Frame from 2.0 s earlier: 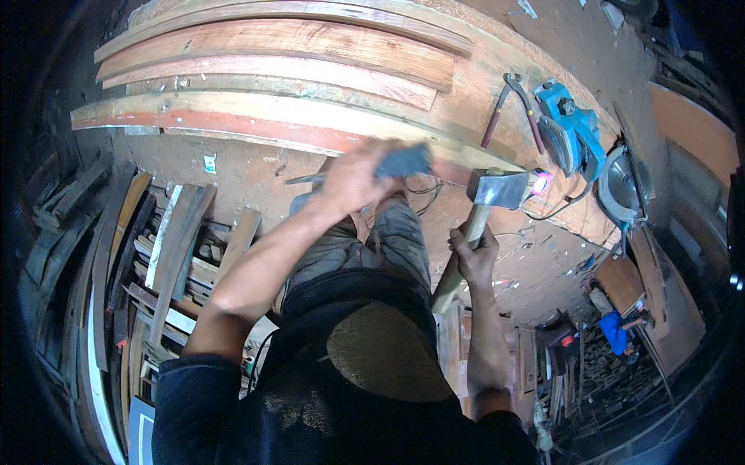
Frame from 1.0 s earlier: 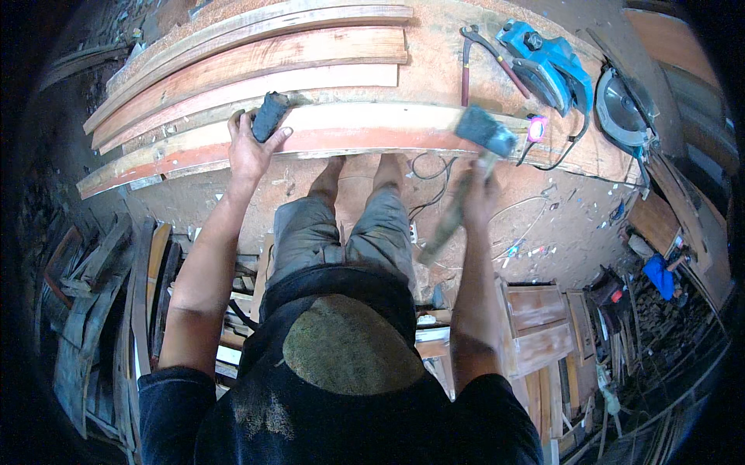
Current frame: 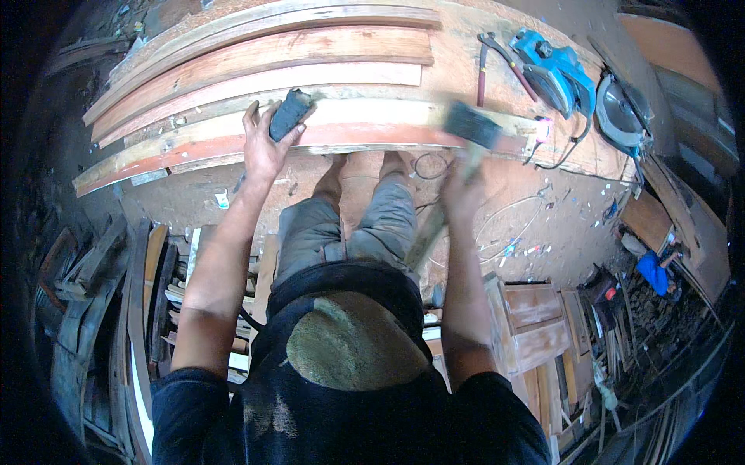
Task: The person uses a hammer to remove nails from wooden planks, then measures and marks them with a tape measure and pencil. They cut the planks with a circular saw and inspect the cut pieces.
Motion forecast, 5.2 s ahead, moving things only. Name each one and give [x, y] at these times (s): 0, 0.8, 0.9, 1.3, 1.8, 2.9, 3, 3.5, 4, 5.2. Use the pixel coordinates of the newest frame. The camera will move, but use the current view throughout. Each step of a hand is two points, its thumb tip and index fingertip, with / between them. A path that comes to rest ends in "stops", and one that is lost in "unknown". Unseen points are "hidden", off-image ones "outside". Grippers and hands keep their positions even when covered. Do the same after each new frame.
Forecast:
wooden-handled hatchet hammer: [464, 163] [305, 139] [348, 153] [197, 159] [202, 161] [246, 140] [257, 132] [257, 152] [239, 173] [237, 156]
chisel with black wrapped handle: [285, 121] [197, 158] [175, 156] [148, 158] [150, 157] [141, 159] [144, 158] [139, 162] [120, 171] [114, 169]
long plank with grey and red painted faces: [332, 123] [250, 136] [231, 137] [195, 144] [177, 147] [157, 151] [162, 150] [175, 146] [196, 130] [229, 120]
left hand: [301, 128]/[272, 101] [211, 154]/[187, 152] [186, 153]/[169, 152] [158, 157]/[138, 152] [158, 156]/[140, 150] [149, 159]/[131, 156] [151, 157]/[133, 155] [143, 157]/[130, 161] [127, 157]/[130, 164] [121, 155]/[127, 160]
right hand: [458, 155]/[457, 164] [299, 146]/[309, 132] [342, 149]/[347, 157] [193, 165]/[208, 154] [199, 164]/[212, 157] [243, 151]/[253, 121] [247, 140]/[261, 117] [252, 164]/[266, 143] [239, 195]/[250, 165] [235, 173]/[248, 136]

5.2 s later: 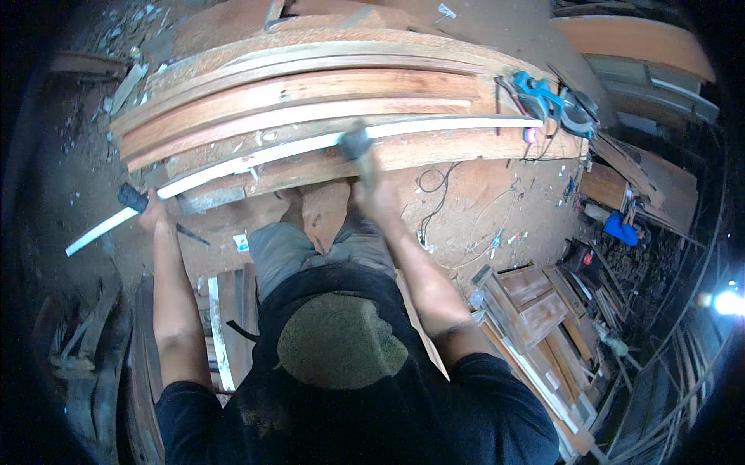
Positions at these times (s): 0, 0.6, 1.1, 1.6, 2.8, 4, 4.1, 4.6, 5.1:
wooden-handled hatchet hammer: [365, 166] [398, 159] [536, 136] [499, 90] [473, 90] stops
chisel with black wrapped handle: [142, 205] [325, 148] [327, 138] [353, 124] [422, 131] [442, 137] [444, 136] [448, 136] [444, 144]
long plank with grey and red painted faces: [285, 149] [348, 143] [389, 126] [391, 130] [442, 130] [418, 136] [418, 135] [414, 134] [411, 137]
red-handled pincers: [505, 96] [505, 96] [505, 96] [505, 96] [516, 90] [524, 156] [526, 154] [529, 159] [519, 161]
left hand: [153, 187]/[158, 194] [326, 154]/[314, 129] [333, 147]/[319, 135] [351, 135]/[346, 122] [430, 142]/[419, 132] [442, 147]/[437, 125] [444, 147]/[440, 125] [446, 147]/[443, 125] [438, 152]/[438, 131]
right hand: [357, 183]/[370, 150] [398, 174]/[405, 136] [533, 140]/[540, 130] [494, 103]/[485, 87] [517, 100]/[513, 105] [523, 175]/[520, 160] [526, 169]/[522, 156] [524, 166]/[521, 171] [512, 166]/[510, 171]

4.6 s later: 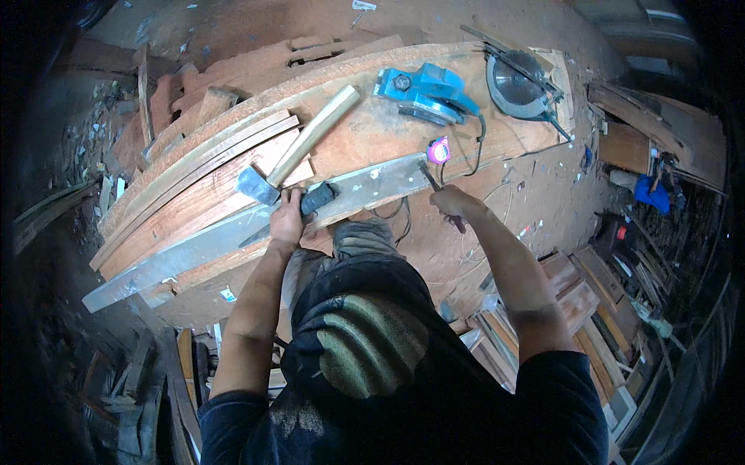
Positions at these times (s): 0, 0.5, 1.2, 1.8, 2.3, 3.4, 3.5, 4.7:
chisel with black wrapped handle: [311, 202] [313, 210] [306, 195] [307, 198] [196, 199] [108, 292] [107, 292] [202, 420]
long plank with grey and red painted faces: [263, 222] [264, 225] [254, 223] [253, 226] [220, 209] stops
red-handled pincers: [439, 191] [418, 202] [413, 187] [420, 199] [268, 210] [133, 281] [130, 282] [174, 400]
left hand: [313, 215]/[300, 193] [308, 221]/[298, 201] [304, 212]/[292, 188] [308, 214]/[296, 190] [213, 192]/[208, 195] [97, 286]/[94, 271] [96, 286]/[93, 272] [198, 417]/[188, 411]
right hand: [434, 203]/[437, 206] [408, 211]/[417, 211] [400, 193]/[401, 202] [401, 214]/[394, 201] [303, 240]/[286, 193] [150, 303]/[145, 286] [149, 304]/[143, 287] [202, 420]/[189, 413]

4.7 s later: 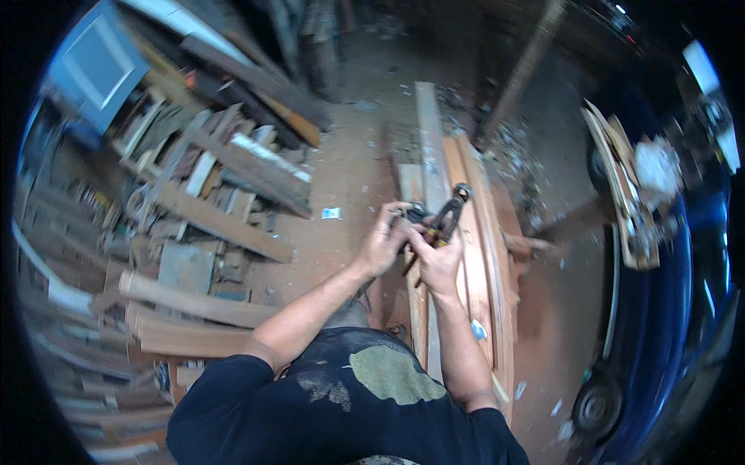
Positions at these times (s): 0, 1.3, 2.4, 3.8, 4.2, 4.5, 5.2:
chisel with black wrapped handle: [402, 223] [183, 293] [183, 293] hidden hidden hidden hidden
red-handled pincers: [442, 223] [289, 248] [315, 267] [468, 408] stops
left hand: [406, 221]/[409, 210] [211, 265]/[210, 267] [249, 250]/[255, 253] [330, 294]/[327, 294] [382, 299]/[375, 300] [380, 309]/[373, 307] [447, 418]/[446, 411]
right hand: [410, 231]/[422, 223] [274, 247]/[279, 250] [300, 262]/[303, 266] [416, 415]/[424, 416] outside outside outside

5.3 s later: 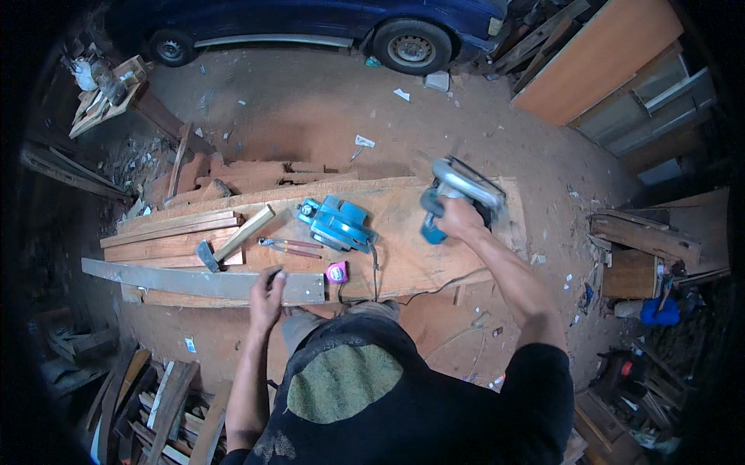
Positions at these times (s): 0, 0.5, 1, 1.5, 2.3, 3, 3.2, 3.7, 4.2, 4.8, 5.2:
teal circular saw: [461, 201] [391, 280] [303, 308] [184, 340] [132, 313] [129, 282] [124, 281] [104, 282] [102, 253] [138, 274] [151, 275]
wooden saw guide fence with metal rod: [471, 174] [318, 200] [239, 240] [155, 277] [111, 286] [114, 248] [128, 239] [144, 230] [92, 244] [99, 201] [67, 74]
left hand: [280, 276]/[280, 270] [343, 242]/[329, 229] [276, 256]/[264, 264] [197, 275]/[202, 286] [150, 284]/[152, 295] [146, 256]/[155, 269] [149, 256]/[148, 259] [143, 251]/[152, 261] [88, 245]/[93, 245] [89, 188]/[95, 184] unknown
right hand: [442, 220]/[441, 201] [395, 310]/[394, 284] [313, 332]/[307, 302] [207, 354]/[202, 327] [152, 335]/[147, 314] [144, 307]/[141, 285] [138, 306]/[138, 283] [119, 296]/[124, 281] [125, 258]/[129, 247] [165, 279]/[169, 272] [178, 281]/[183, 274]

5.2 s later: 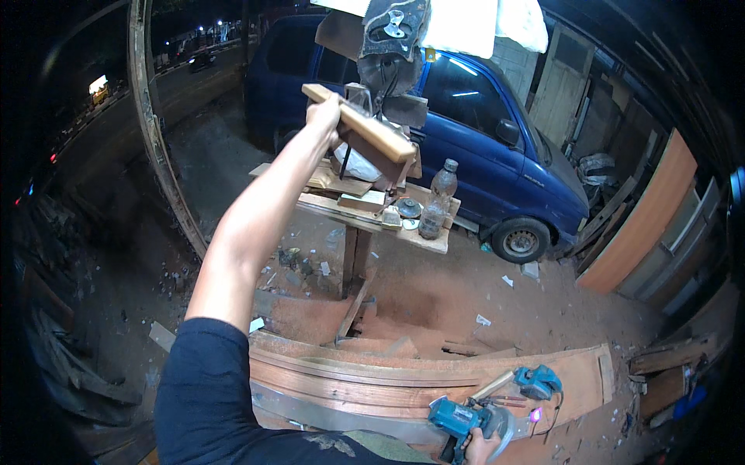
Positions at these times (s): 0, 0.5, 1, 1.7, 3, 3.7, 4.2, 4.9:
long plank with grey and red painted faces: [326, 418] [326, 418] [326, 418] [326, 418] [507, 428] [565, 405] [556, 408] [568, 411]
teal circular saw: [471, 423] [475, 421] [470, 414] outside outside outside [616, 454] [630, 418]
wooden saw guide fence with metal rod: [359, 123] [374, 80] [371, 75] [387, 87] hidden hidden hidden hidden
left hand: [338, 97]/[336, 102] [350, 63]/[350, 64] [352, 61]/[349, 60] [352, 208]/[354, 211] [498, 445]/[494, 427] [574, 400]/[560, 403] [571, 404]/[564, 397] [586, 414]/[587, 394]
right hand: [476, 427]/[482, 421] [480, 422]/[495, 411] [472, 414]/[491, 403] outside outside outside [619, 456]/[618, 456] [632, 425]/[631, 424]

